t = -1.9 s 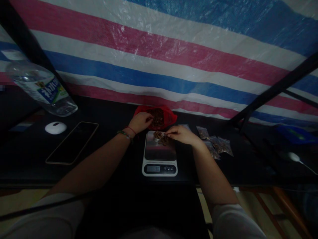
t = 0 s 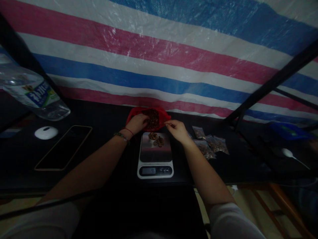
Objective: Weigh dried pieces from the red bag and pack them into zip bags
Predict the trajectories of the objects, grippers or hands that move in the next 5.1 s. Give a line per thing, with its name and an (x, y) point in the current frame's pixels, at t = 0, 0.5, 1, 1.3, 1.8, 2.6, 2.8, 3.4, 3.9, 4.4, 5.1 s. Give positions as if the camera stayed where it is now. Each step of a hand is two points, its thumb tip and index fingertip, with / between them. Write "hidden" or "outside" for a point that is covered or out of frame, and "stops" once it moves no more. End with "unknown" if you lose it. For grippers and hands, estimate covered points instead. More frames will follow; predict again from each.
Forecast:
red plastic bag: (151, 118) (150, 118) (152, 115) (154, 113) (143, 115) stops
small clear zip bag: hidden hidden hidden hidden hidden (189, 115) (174, 117) (149, 118) (151, 119) (157, 113) (158, 124)
left hand: (146, 122)/(150, 120) (148, 122)/(152, 118) (157, 123)/(162, 119) (164, 125)/(171, 122) (146, 118)/(152, 117) (141, 120)/(147, 118) (143, 120)/(146, 110) (148, 122)/(149, 119) (145, 119)/(145, 118) (146, 119)/(146, 116) (153, 126)/(155, 127)
right hand: (167, 125)/(164, 124) (165, 127)/(161, 126) (167, 125)/(163, 125) (168, 124)/(164, 124) (178, 123)/(177, 123) (187, 116)/(184, 116) (178, 120)/(174, 119) (153, 122)/(149, 122) (158, 123)/(156, 120) (160, 120)/(159, 123) (155, 125)/(154, 127)

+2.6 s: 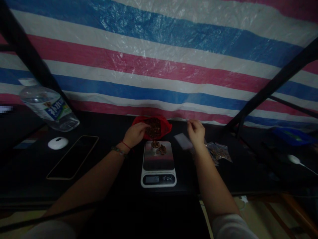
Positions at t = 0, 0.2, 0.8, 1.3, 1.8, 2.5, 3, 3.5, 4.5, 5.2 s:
small clear zip bag: (189, 123) (175, 126) (152, 128) (153, 128) (159, 122) (160, 133) (162, 132) (162, 132) (155, 124) (157, 124)
left hand: (144, 129)/(149, 127) (146, 129)/(149, 120) (151, 131)/(152, 129) (148, 128)/(148, 127) (149, 128)/(149, 125) (156, 135)/(158, 136) (156, 135)/(155, 136) (155, 133)/(155, 135) (148, 126)/(146, 117) (150, 126)/(148, 119)
right hand: (188, 124)/(185, 124) (179, 128)/(175, 128) (156, 131)/(152, 131) (161, 131)/(158, 129) (162, 129)/(161, 131) (157, 134)/(157, 136) (158, 134)/(159, 138) (160, 136)/(160, 139) (160, 132)/(159, 128) (162, 130)/(162, 124)

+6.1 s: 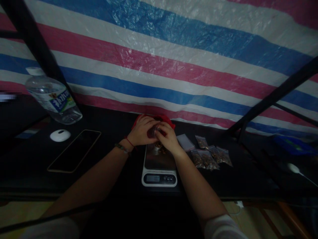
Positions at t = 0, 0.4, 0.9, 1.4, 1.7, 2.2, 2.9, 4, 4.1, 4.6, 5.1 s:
small clear zip bag: (155, 131) (151, 126) (146, 126) (152, 134) (155, 134) (156, 133) (154, 132) (153, 137) (152, 137) (153, 136) (148, 129)
bunch of brown dried pieces: (160, 147) (160, 147) (161, 143) (165, 133) (161, 134) (158, 133) hidden hidden hidden hidden hidden
small bunch of brown dried pieces: hidden hidden hidden (164, 149) (164, 149) (164, 149) (164, 149) (165, 146) (165, 145) (156, 135) hidden
left hand: (157, 139)/(161, 124) (155, 135)/(155, 121) (153, 131)/(150, 121) (158, 142)/(158, 129) (161, 143)/(160, 130) (161, 140)/(159, 131) (159, 139)/(157, 127) (156, 146)/(160, 134) (156, 146)/(160, 134) (157, 143)/(158, 132) (154, 133)/(153, 127)
right hand: (156, 132)/(153, 128) (161, 132)/(157, 126) (157, 148)/(156, 140) (161, 137)/(164, 128) (160, 138)/(161, 128) (162, 136)/(161, 124) (179, 147)/(177, 142) (165, 149)/(160, 150) (165, 147)/(160, 147) (155, 138)/(150, 134) (159, 151)/(156, 145)

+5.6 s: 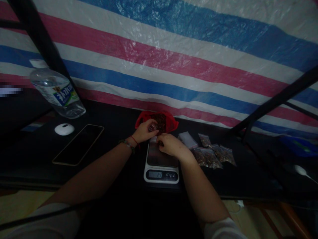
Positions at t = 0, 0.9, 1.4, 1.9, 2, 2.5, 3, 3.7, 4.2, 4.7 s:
small clear zip bag: (152, 127) (155, 133) (153, 128) (153, 128) (153, 129) (156, 132) (162, 127) (162, 131) (161, 135) (163, 136)
left hand: (158, 132)/(157, 125) (159, 138)/(161, 131) (158, 133)/(158, 125) (158, 134)/(158, 126) (159, 135)/(159, 126) (161, 138)/(163, 128) (160, 133)/(161, 126) (163, 134)/(162, 130) (159, 126)/(157, 128) (159, 126)/(157, 128)
right hand: (162, 145)/(157, 146) (158, 132)/(155, 131) (162, 147)/(158, 142) (162, 142)/(157, 142) (163, 136)/(159, 134) (159, 132)/(155, 131) (172, 124)/(169, 124) (165, 126)/(164, 126) (165, 127)/(165, 128) (167, 127)/(166, 129)

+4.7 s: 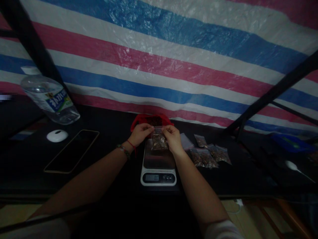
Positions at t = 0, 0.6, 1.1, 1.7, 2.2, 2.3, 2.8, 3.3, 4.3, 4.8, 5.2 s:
red plastic bag: (152, 121) (152, 121) (152, 121) (152, 121) (153, 126) (153, 125) (150, 123) (148, 119) (157, 124) (161, 123) (163, 121)
small clear zip bag: (158, 138) (158, 141) (161, 137) (210, 134) (220, 153) stops
left hand: (155, 128)/(153, 131) (157, 131)/(156, 133) (157, 129)/(155, 132) (151, 124)/(152, 124) (141, 122)/(138, 115) (143, 123)/(136, 116) (144, 122)/(139, 115) (139, 117)/(135, 110) (138, 112)/(144, 116) (147, 112)/(154, 116) (149, 114)/(157, 116)
right hand: (162, 129)/(162, 131) (158, 131)/(157, 132) (165, 126)/(162, 130) (213, 133)/(213, 132) (185, 143)/(187, 133) (178, 143)/(179, 133) (166, 133)/(166, 128) (163, 123)/(162, 122) (162, 129)/(161, 126) (155, 128)/(155, 124) (155, 125)/(152, 121)

